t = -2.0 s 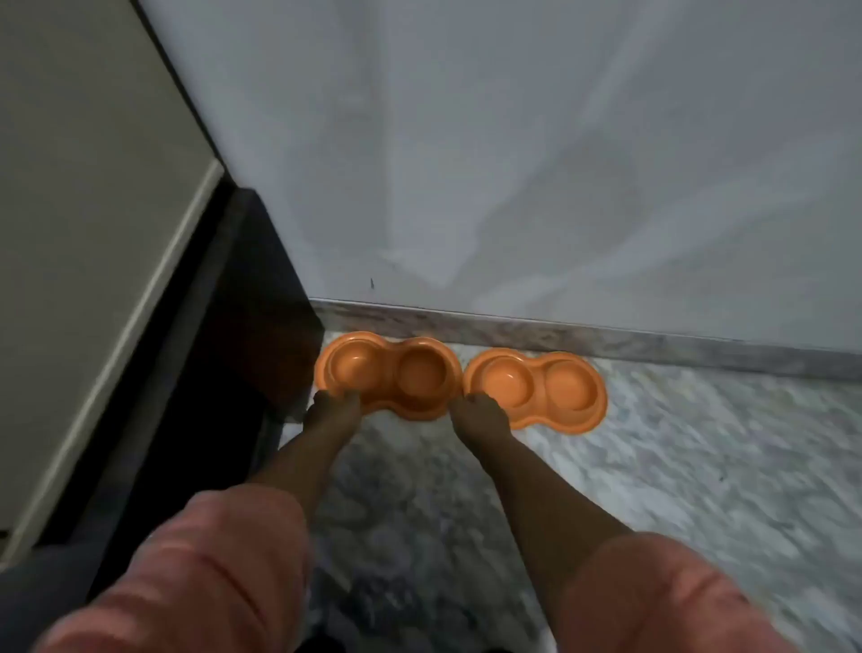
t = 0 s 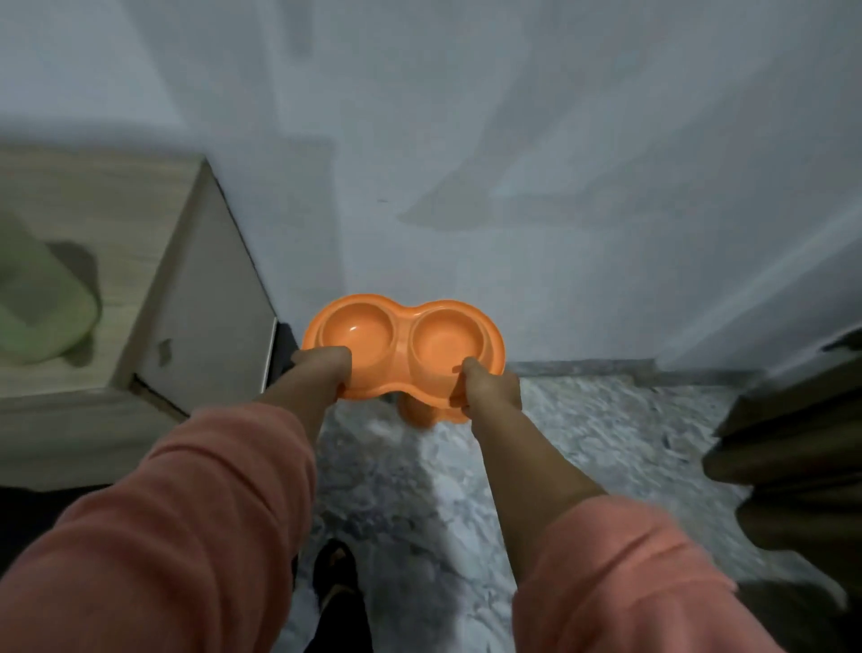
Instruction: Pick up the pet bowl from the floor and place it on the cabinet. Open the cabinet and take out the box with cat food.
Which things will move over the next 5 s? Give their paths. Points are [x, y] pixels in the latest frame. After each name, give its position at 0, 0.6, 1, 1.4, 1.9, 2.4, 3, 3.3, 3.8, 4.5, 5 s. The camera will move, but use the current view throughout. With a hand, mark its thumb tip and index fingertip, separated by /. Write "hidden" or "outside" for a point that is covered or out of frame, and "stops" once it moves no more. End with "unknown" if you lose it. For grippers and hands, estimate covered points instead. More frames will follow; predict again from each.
orange double pet bowl: [403, 350] [294, 489] outside outside outside outside outside outside outside stops
wooden cabinet door: [67, 442] [67, 442] [67, 442] [67, 442] [67, 442] [67, 442] [67, 442] [67, 442] [67, 442] [63, 444] [43, 470]
left hand: [344, 354]/[307, 360] [153, 546]/[160, 523] outside outside outside outside outside outside outside outside outside
right hand: [462, 359]/[488, 375] [398, 545]/[442, 524] outside outside outside outside outside outside outside outside outside

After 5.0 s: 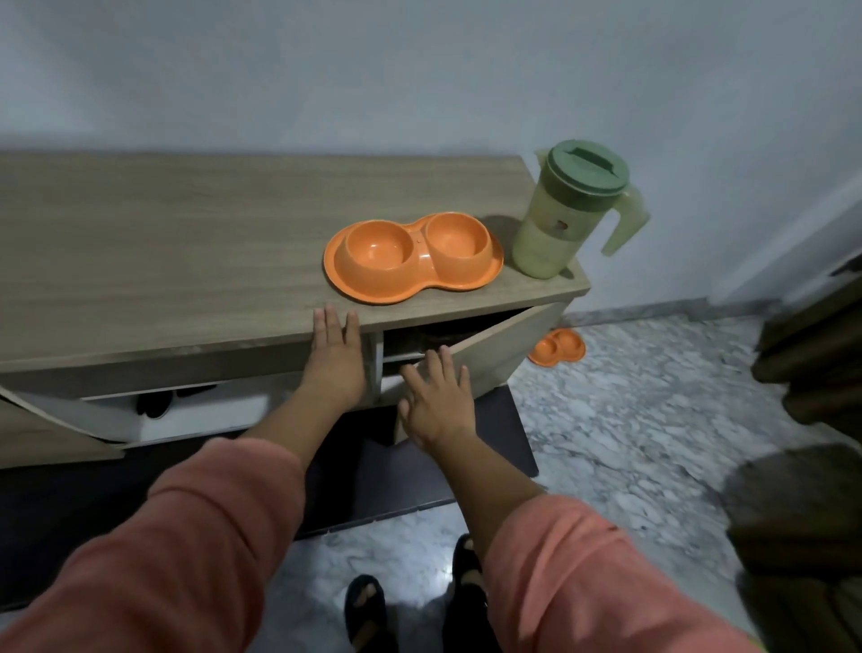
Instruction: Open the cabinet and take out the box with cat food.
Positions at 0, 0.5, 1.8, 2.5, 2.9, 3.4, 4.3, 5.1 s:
wooden cabinet door: [488, 361] [523, 365] [600, 396] stops
clear plastic cat food box: hidden [461, 334] [461, 334] [461, 334] [463, 334] [475, 400] [538, 403] [399, 194]
clear blue-rimmed lid with label: hidden [463, 323] [463, 323] [463, 323] [466, 325] [478, 390] [553, 382] [399, 160]
left hand: [345, 362]/[343, 305] [366, 369]/[356, 311] [441, 390]/[408, 368] [423, 337]/[409, 340] [429, 340]/[413, 339] [437, 408]/[417, 397] [413, 403]/[412, 386] [308, 205]/[311, 211]
right hand: [405, 394]/[407, 366] [493, 400]/[501, 381] [540, 411]/[559, 368] [486, 329]/[495, 328] [488, 329]/[491, 333] [500, 394]/[493, 398] [592, 377]/[578, 350] [450, 194]/[444, 193]

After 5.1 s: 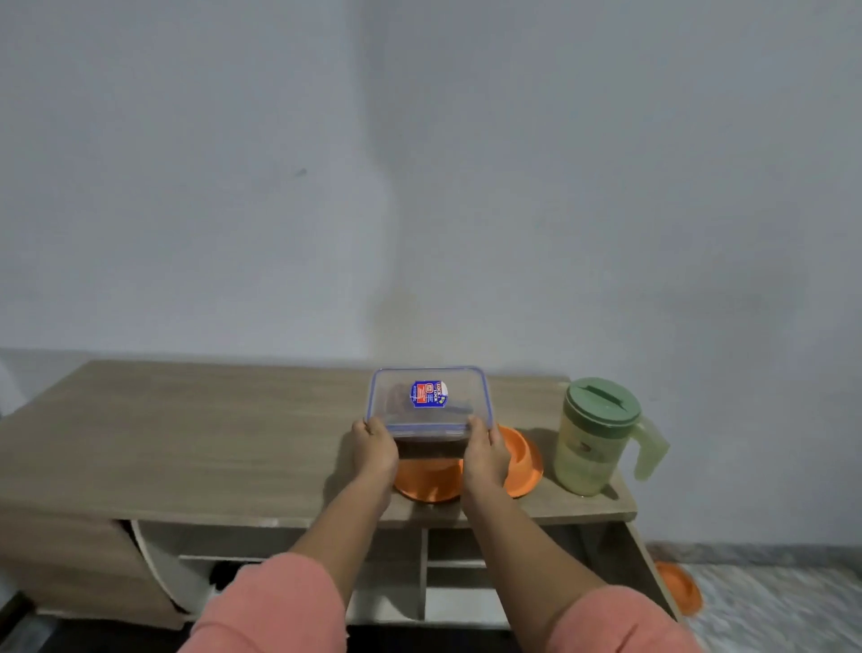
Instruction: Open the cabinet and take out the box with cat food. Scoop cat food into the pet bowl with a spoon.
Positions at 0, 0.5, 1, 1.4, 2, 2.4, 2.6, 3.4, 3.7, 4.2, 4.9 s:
clear plastic cat food box: [430, 417] [425, 378] [445, 366] [449, 374] [448, 382] [448, 379] stops
clear blue-rimmed lid with label: [430, 397] [428, 365] [445, 355] [449, 365] [448, 374] [448, 372] [449, 370] [450, 355] [405, 353] [340, 444] [333, 453]
left hand: [371, 420]/[375, 421] [379, 380]/[378, 385] [408, 365]/[410, 375] [415, 377]/[416, 384] [413, 354]/[404, 382] [414, 350]/[401, 352] [437, 343]/[432, 352] [449, 321]/[436, 333] [382, 326]/[376, 331] [303, 431]/[304, 447] [357, 380]/[359, 401]
right hand: [470, 418]/[471, 415] [455, 376]/[465, 383] [474, 369]/[468, 377] [479, 380]/[470, 390] [491, 364]/[492, 371] [495, 357]/[513, 377] [463, 372]/[478, 392] [453, 362]/[479, 386] [418, 352]/[438, 365] [365, 424]/[373, 431] [438, 376]/[458, 384]

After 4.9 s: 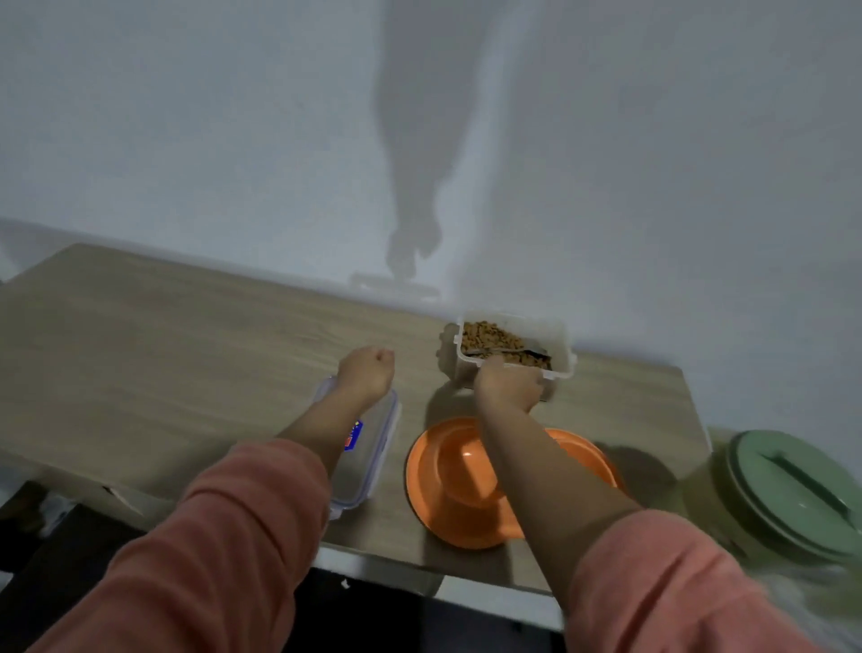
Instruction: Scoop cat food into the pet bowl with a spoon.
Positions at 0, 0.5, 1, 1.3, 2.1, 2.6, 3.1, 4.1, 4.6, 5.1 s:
clear plastic cat food box: [512, 350] [508, 354] [481, 341] [424, 392] [315, 497] [301, 489] [298, 482] [331, 467] [367, 444] [350, 448]
metal spoon: [515, 351] [515, 351] [515, 351] [515, 351] [296, 510] [347, 442] [344, 457] [404, 445] [491, 413] [542, 422]
left hand: [383, 344]/[383, 368] [437, 328]/[437, 355] [415, 307]/[427, 311] [375, 360]/[381, 356] [268, 460]/[294, 455] [221, 446]/[271, 403] [219, 446]/[238, 410] [263, 462]/[258, 429] [315, 472]/[273, 458] [305, 483]/[258, 483]
right hand: [503, 362]/[529, 373] [566, 367]/[560, 385] [559, 370]/[547, 375] [523, 414]/[495, 435] [334, 494]/[320, 470] [339, 423]/[350, 425] [406, 431]/[376, 443] [465, 431]/[446, 441] [537, 396]/[528, 406] [586, 393]/[565, 408]

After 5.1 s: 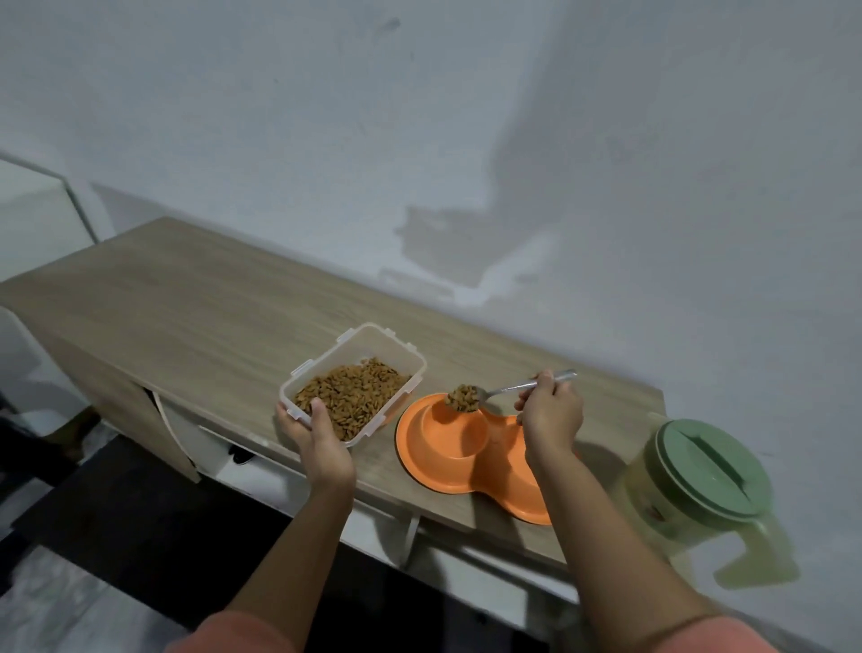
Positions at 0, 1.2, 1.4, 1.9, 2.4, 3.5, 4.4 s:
clear plastic cat food box: [353, 386] [370, 399] [367, 401] [364, 395] [362, 393] [373, 405] [362, 388]
metal spoon: [509, 389] [426, 386] [432, 382] [458, 367] [505, 387] [419, 387] [477, 362]
left hand: [314, 401]/[278, 401] [322, 409]/[289, 391] [319, 412]/[288, 397] [322, 410]/[289, 403] [326, 403]/[288, 397] [332, 409]/[300, 388] [321, 398]/[288, 394]
right hand: [548, 371]/[529, 380] [456, 367]/[435, 391] [464, 369]/[446, 383] [502, 358]/[485, 366] [530, 369]/[514, 380] [442, 370]/[423, 387] [525, 353]/[508, 360]

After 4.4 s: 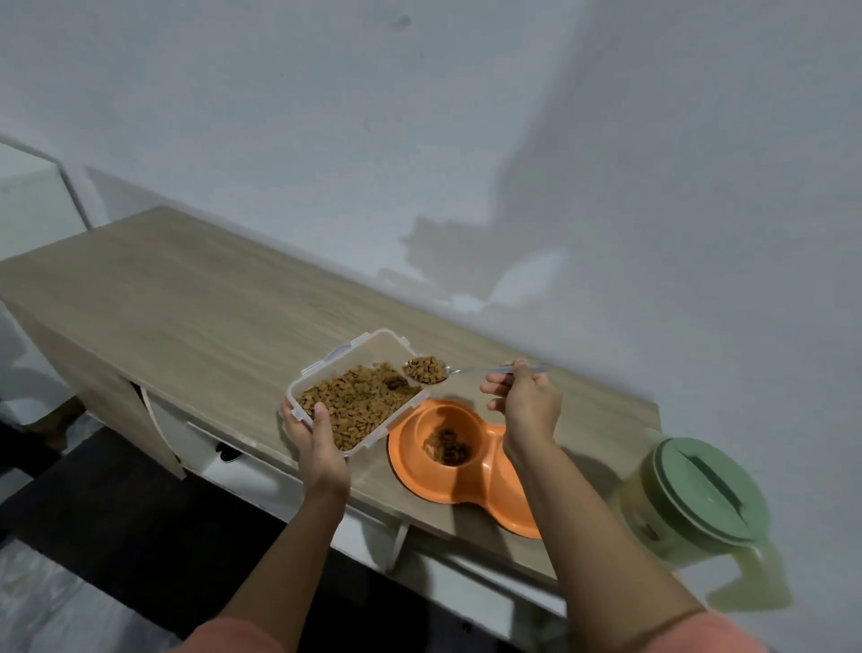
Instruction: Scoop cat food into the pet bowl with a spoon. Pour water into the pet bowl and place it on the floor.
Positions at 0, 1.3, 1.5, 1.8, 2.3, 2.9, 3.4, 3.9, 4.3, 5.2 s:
clear plastic cat food box: [357, 392] [347, 404] [341, 414] [338, 412] [421, 379] [492, 341] [501, 345] stops
metal spoon: [475, 369] [351, 412] [333, 428] [501, 332] [501, 332] [501, 332] [501, 332] [501, 332] [501, 332] hidden
left hand: [314, 401]/[281, 394] [294, 403]/[265, 385] [285, 411]/[258, 393] [288, 408]/[273, 387] [390, 348]/[380, 344] [456, 312]/[453, 303] [466, 317]/[464, 311] [454, 300]/[459, 317] [481, 321]/[478, 318] [497, 568]/[486, 523]
right hand: [526, 363]/[508, 370] [345, 437]/[331, 406] [342, 435]/[320, 417] [394, 389]/[404, 347] [496, 385]/[484, 398] [546, 367]/[537, 379] [548, 363]/[536, 377] [569, 348]/[563, 367] [601, 327]/[618, 334] [747, 584]/[781, 546]

